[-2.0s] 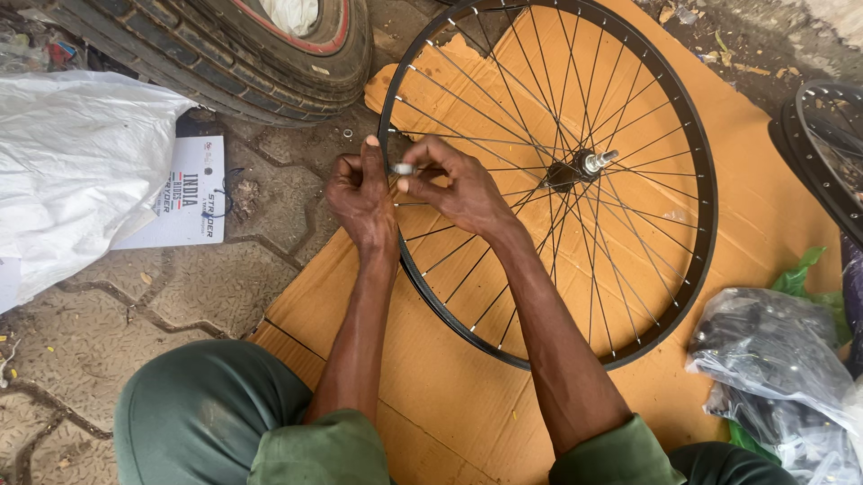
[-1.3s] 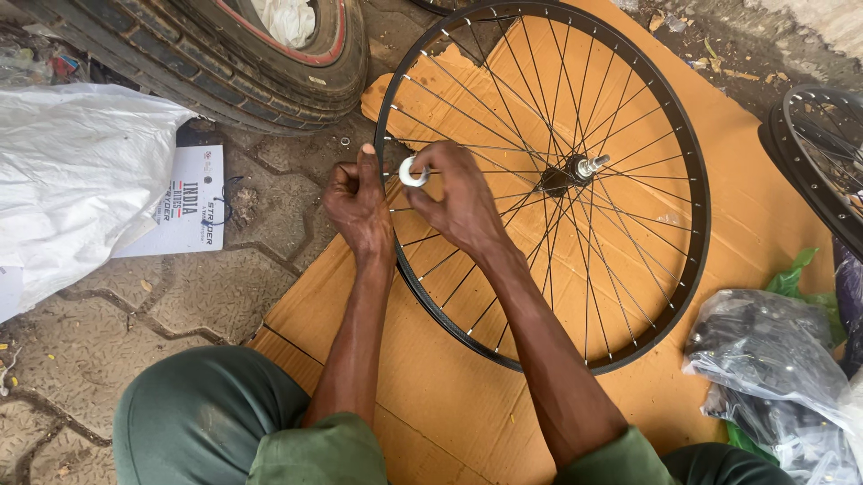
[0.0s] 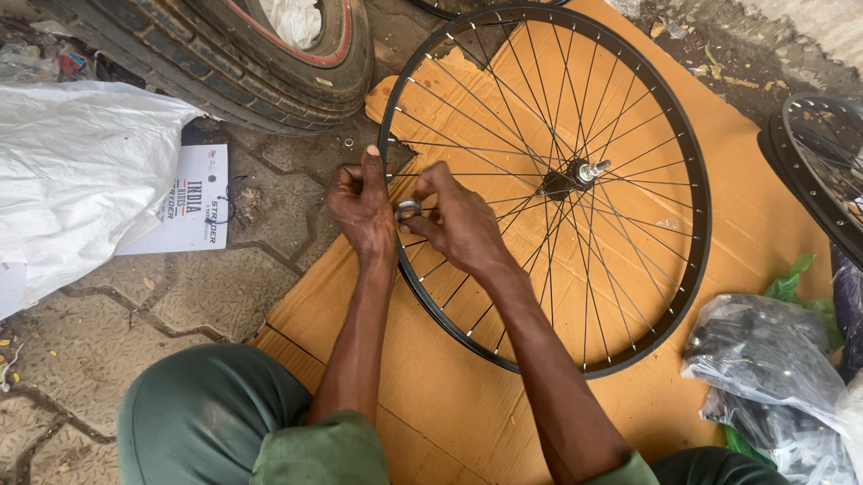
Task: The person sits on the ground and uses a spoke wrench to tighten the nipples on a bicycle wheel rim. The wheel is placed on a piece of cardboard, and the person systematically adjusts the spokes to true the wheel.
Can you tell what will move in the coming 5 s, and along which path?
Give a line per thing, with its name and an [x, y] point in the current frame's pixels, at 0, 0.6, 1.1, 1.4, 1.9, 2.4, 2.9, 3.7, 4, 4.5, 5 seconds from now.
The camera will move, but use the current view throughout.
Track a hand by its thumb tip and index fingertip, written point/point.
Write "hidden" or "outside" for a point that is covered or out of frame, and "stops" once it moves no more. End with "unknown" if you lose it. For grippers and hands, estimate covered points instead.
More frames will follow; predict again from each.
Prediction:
round silver spoke wrench: [407, 207] [403, 211] [420, 164] [407, 166] [402, 173] stops
left hand: [371, 146]/[377, 183] [369, 149]/[376, 185] [382, 149]/[390, 160] [375, 148]/[386, 177] [372, 150]/[381, 178] [367, 150]/[379, 180] [368, 147]/[380, 174] [368, 148]/[379, 172] [371, 152]/[383, 177] stops
right hand: [407, 225]/[425, 196] [411, 230]/[418, 222] [421, 185]/[420, 148] [401, 187]/[389, 143] [408, 191]/[413, 170] [412, 196]/[421, 187] [396, 195]/[400, 168] [401, 191]/[405, 160] [395, 176]/[397, 163] [396, 177]/[404, 148] [406, 191]/[413, 171]

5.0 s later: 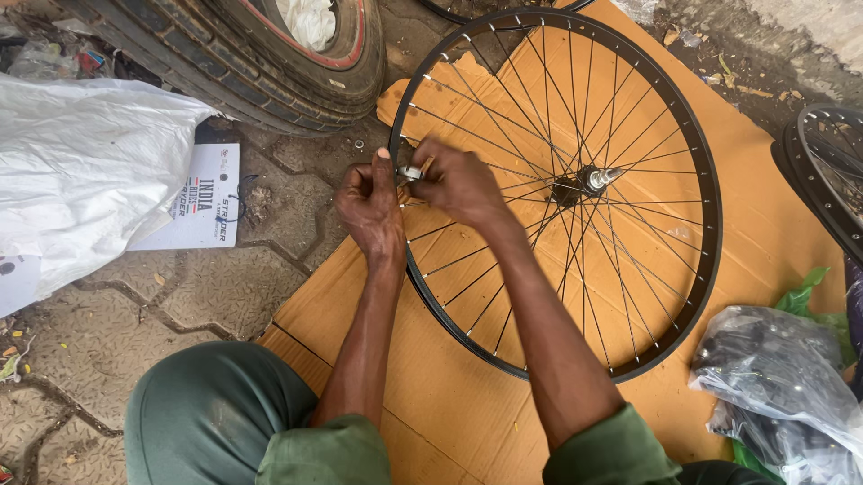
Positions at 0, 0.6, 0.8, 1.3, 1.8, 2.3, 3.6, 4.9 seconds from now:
round silver spoke wrench: [410, 172] [408, 176] [407, 169] [415, 201] [412, 201] [410, 205] [409, 204] [428, 154]
left hand: [381, 153]/[388, 183] [381, 154]/[389, 183] [381, 151]/[387, 181] [380, 149]/[386, 182] [378, 149]/[385, 183] [377, 151]/[383, 184] [380, 150]/[384, 189] [381, 150]/[393, 159]
right hand: [415, 194]/[422, 174] [404, 193]/[409, 184] [406, 190]/[420, 183] [420, 217]/[409, 183] [421, 220]/[433, 192] [429, 216]/[425, 191] [417, 215]/[422, 188] [425, 171]/[428, 136]

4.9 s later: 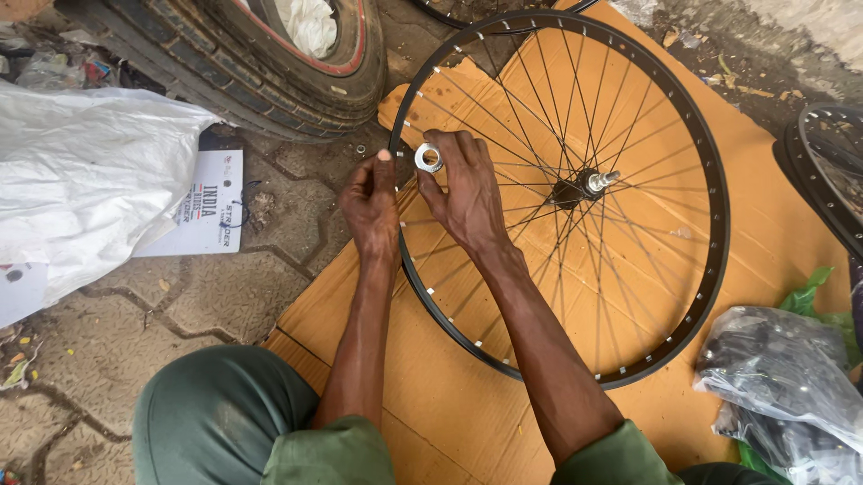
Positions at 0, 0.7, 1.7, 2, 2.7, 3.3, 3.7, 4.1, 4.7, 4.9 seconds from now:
round silver spoke wrench: [429, 158] [410, 171] stops
right hand: [426, 175]/[429, 140] [412, 191]/[413, 167] [414, 184]/[427, 160] [405, 185]/[412, 158] [397, 195]/[408, 169] [425, 192]/[433, 174] [417, 192]/[423, 173] [416, 192]/[427, 174] [402, 198]/[414, 175] [406, 191]/[423, 171]

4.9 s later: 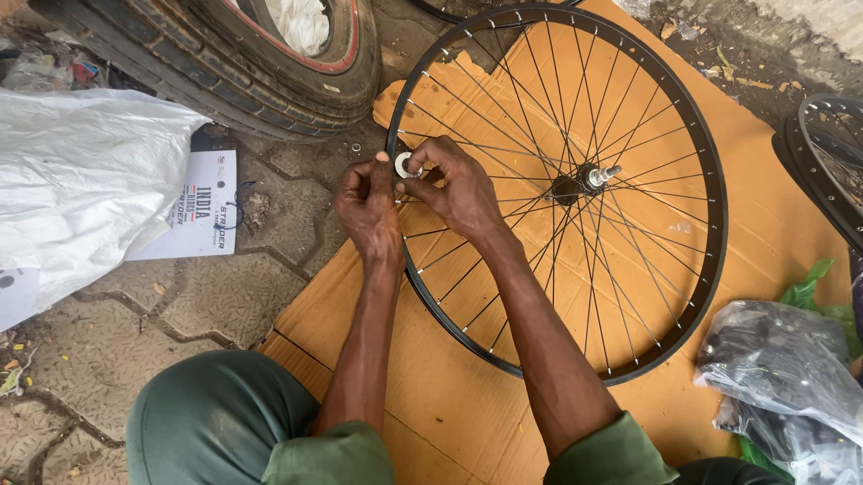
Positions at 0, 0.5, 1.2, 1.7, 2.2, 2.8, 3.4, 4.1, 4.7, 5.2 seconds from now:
round silver spoke wrench: [407, 164] [412, 196] [408, 201] [409, 202] [410, 202] [422, 202] [415, 199] [413, 227] [404, 181] [404, 175]
left hand: [380, 155]/[389, 173] [373, 153]/[378, 205] [373, 155]/[376, 204] [373, 154]/[371, 207] [374, 155]/[376, 206] [375, 154]/[375, 208] [375, 153]/[377, 207] [376, 147]/[378, 193] [372, 158]/[379, 181] [374, 157]/[383, 178]
right hand: [402, 189]/[420, 169] [411, 214]/[411, 171] [409, 225]/[417, 199] [401, 231]/[414, 195] [408, 219]/[415, 198] [407, 210]/[411, 198] [414, 214]/[423, 204] [425, 236]/[421, 225] [406, 202]/[412, 182] [396, 187]/[394, 170]

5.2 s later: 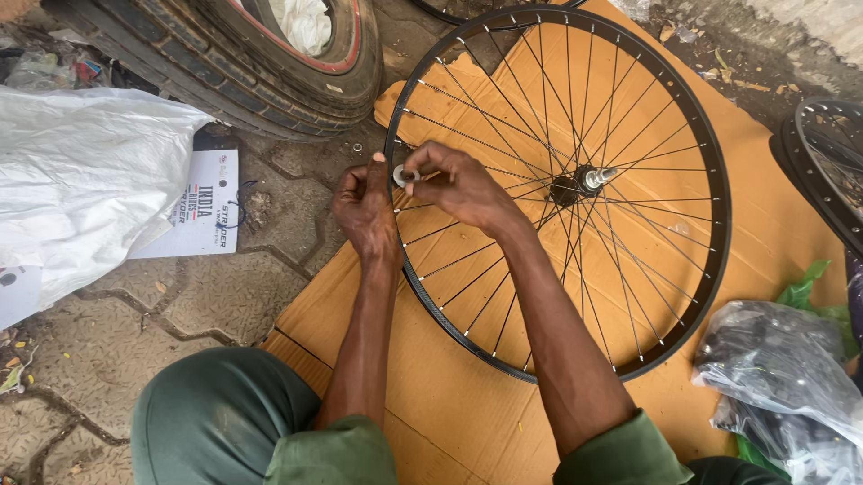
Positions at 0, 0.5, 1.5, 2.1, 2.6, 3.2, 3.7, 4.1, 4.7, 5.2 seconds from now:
round silver spoke wrench: [405, 175] [411, 173] [408, 173] [410, 173] [411, 175] [410, 205] stops
right hand: [396, 186]/[394, 170] [414, 196]/[418, 173] [398, 194]/[398, 171] [410, 194]/[422, 174] [404, 198]/[420, 179] [421, 221]/[422, 197] [425, 223]/[427, 199] [424, 222]/[428, 199] [403, 215]/[412, 201] [405, 222]/[417, 206]

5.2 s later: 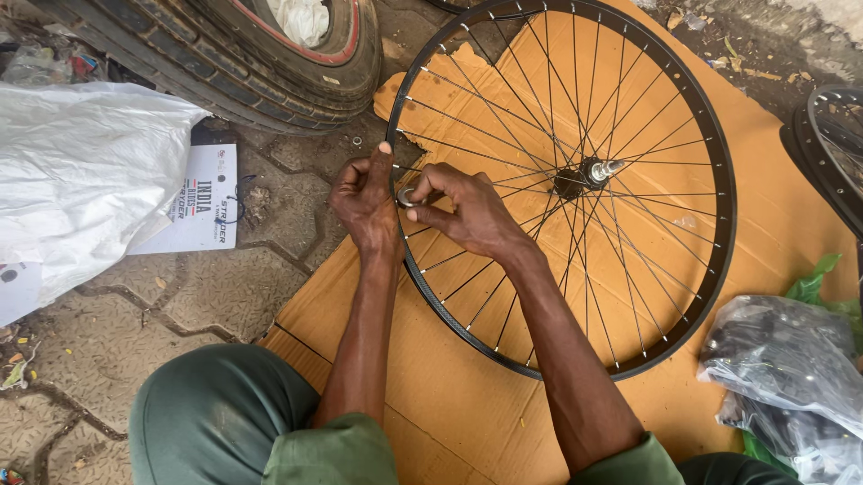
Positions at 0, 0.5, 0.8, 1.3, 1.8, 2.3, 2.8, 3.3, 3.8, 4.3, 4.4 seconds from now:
round silver spoke wrench: [407, 197] [411, 198] [406, 185] [415, 167] stops
left hand: [381, 146]/[384, 177] [379, 146]/[384, 173] [385, 152]/[386, 151] [381, 140]/[390, 170] [381, 145]/[390, 170] [383, 146]/[389, 169] [382, 146]/[388, 172] stops
right hand: [406, 216]/[418, 200] [408, 219]/[415, 205] [410, 193]/[418, 191] [412, 181]/[400, 152] [404, 176]/[417, 144] [420, 189]/[428, 173] [396, 192]/[404, 164] [403, 183]/[411, 150] [413, 186]/[425, 170] [413, 183]/[418, 165] [405, 193]/[413, 170]

